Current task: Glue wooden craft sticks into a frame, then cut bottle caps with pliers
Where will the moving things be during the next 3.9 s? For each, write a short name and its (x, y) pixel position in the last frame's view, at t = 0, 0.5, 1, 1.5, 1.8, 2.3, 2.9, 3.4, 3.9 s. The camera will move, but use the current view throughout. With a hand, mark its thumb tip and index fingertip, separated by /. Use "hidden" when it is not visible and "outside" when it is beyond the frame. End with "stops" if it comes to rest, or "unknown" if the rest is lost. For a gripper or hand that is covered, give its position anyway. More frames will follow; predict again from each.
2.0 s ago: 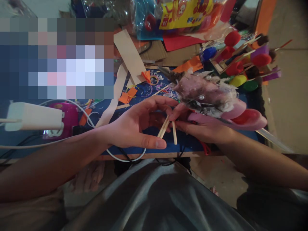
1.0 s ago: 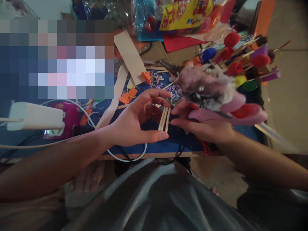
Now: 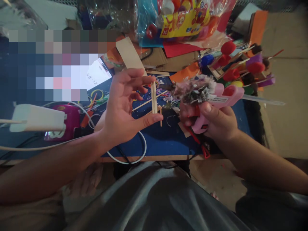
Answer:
pink hot glue gun: (207, 98) (209, 97) (209, 96) (210, 98) (212, 94) (212, 85) (201, 86) (196, 84) (199, 89)
bundle of wooden craft sticks: (154, 98) (156, 102) (157, 103) (157, 104) (154, 99) (146, 88) (146, 88) (146, 87) (148, 90)
left hand: (163, 125)/(147, 75) (162, 139)/(148, 78) (164, 135)/(150, 87) (164, 137)/(152, 88) (164, 131)/(148, 83) (154, 116)/(138, 78) (155, 118)/(139, 77) (153, 116)/(135, 77) (155, 120)/(137, 77)
right hand: (202, 105)/(191, 114) (193, 108)/(193, 116) (188, 109)/(193, 119) (187, 109)/(194, 119) (199, 108)/(196, 115) (192, 125)/(191, 100) (198, 86)/(185, 100) (192, 90)/(180, 96) (175, 112)/(181, 112)

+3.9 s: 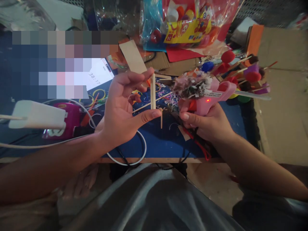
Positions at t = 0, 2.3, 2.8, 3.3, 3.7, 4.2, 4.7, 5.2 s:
pink hot glue gun: (202, 94) (206, 94) (205, 95) (204, 95) (202, 97) (202, 98) (201, 99) (200, 101)
bundle of wooden craft sticks: (153, 92) (159, 101) (159, 100) (157, 99) (157, 99) (156, 97) (155, 96) (152, 94)
left hand: (159, 122)/(144, 80) (163, 142)/(150, 89) (161, 142)/(147, 87) (161, 141)/(145, 88) (160, 147)/(143, 87) (161, 140)/(143, 86) (157, 132)/(141, 85) (158, 134)/(144, 85)
right hand: (178, 115)/(183, 115) (179, 110)/(195, 123) unknown

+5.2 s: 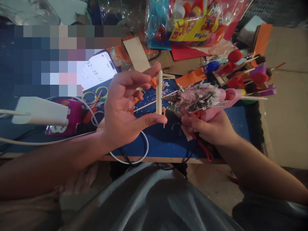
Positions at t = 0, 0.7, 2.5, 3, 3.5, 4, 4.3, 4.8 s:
pink hot glue gun: (205, 101) (204, 104) (207, 102) (209, 101) (211, 99) (213, 97) stops
bundle of wooden craft sticks: (159, 92) (157, 91) (160, 96) (162, 99) (163, 101) (165, 104) (165, 106) (164, 103)
left hand: (163, 134)/(151, 83) (165, 124)/(150, 81) (154, 145)/(142, 85) (154, 151)/(144, 88) (150, 153)/(144, 88) (152, 150)/(147, 90) (154, 136)/(145, 90) (152, 154)/(146, 89)
right hand: (181, 119)/(195, 125) (178, 123)/(192, 127) (188, 121)/(191, 124) (183, 118)/(194, 124) (180, 118)/(193, 117) unknown

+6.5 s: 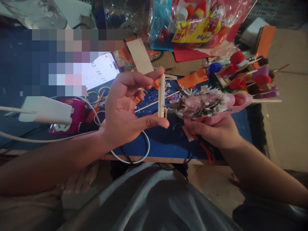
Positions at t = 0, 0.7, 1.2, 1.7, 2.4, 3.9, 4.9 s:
pink hot glue gun: (210, 105) (209, 108) (215, 94) (185, 103) (212, 90) (234, 95) (230, 97)
bundle of wooden craft sticks: (161, 96) (160, 95) (155, 88) (142, 73) (158, 88) (175, 113) (174, 114)
single wooden craft stick: (167, 117) (167, 117) (167, 117) (167, 117) (176, 109) (180, 114) (179, 114)
left hand: (161, 142)/(148, 84) (158, 138)/(144, 84) (150, 137)/(129, 75) (144, 129)/(114, 59) (160, 142)/(138, 74) (174, 145)/(164, 97) (173, 147)/(165, 98)
right hand: (183, 124)/(194, 130) (178, 129)/(191, 131) (180, 113)/(183, 112) (163, 132)/(166, 110) (170, 124)/(182, 109) (174, 136)/(184, 129) (173, 137)/(196, 117)

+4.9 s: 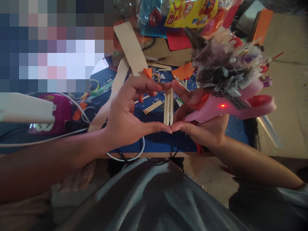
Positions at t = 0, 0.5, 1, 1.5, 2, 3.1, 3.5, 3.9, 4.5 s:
pink hot glue gun: (226, 87) (225, 86) (231, 84) (230, 84) (229, 83) (230, 85) (228, 86) (226, 86) (224, 76)
bundle of wooden craft sticks: (167, 107) (167, 107) (167, 108) (166, 110) (167, 109) (168, 108) (167, 108) (167, 108) (161, 104)
single wooden craft stick: (172, 107) (171, 107) (170, 109) (169, 111) (169, 110) (170, 109) (170, 109) (169, 109) (164, 103)
left hand: (167, 143)/(156, 90) (171, 144)/(157, 90) (171, 141)/(158, 92) (171, 139)/(161, 97) (173, 140)/(162, 98) (172, 132)/(166, 113) (170, 133)/(166, 119) (169, 130)/(165, 121) (170, 125)/(161, 104)
right hand: (167, 133)/(191, 110) (167, 131)/(185, 114) (165, 130)/(188, 111) (164, 130)/(190, 107) (163, 128)/(190, 106) (167, 126)/(187, 112) (165, 125)/(184, 114) (164, 125)/(182, 114) (178, 111)/(192, 99)

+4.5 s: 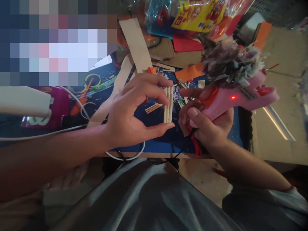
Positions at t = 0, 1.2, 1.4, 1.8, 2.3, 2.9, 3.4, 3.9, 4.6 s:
pink hot glue gun: (233, 82) (255, 75) (244, 84) (267, 75) (259, 78) (236, 81) (216, 95) (235, 85) (215, 95)
bundle of wooden craft sticks: (168, 105) (179, 128) (180, 133) (178, 128) (182, 126) (181, 117) (176, 124) (186, 111) (175, 116)
single wooden craft stick: (171, 105) (182, 130) (183, 134) (181, 129) (185, 128) (184, 118) (178, 125) (189, 112) (178, 117)
left hand: (174, 127)/(168, 105) (179, 160)/(182, 121) (175, 165)/(183, 125) (174, 160)/(184, 120) (170, 156)/(190, 113) (174, 142)/(195, 106) (171, 151)/(188, 113) (167, 145)/(167, 118) (171, 139)/(183, 97)
right hand: (184, 113)/(198, 102) (202, 106)/(208, 95) (188, 124)/(196, 105) (213, 104)/(211, 93) (201, 118)/(201, 96) (193, 117)/(196, 96) (172, 135)/(182, 122) (184, 122)/(198, 103) (173, 131)/(180, 123)

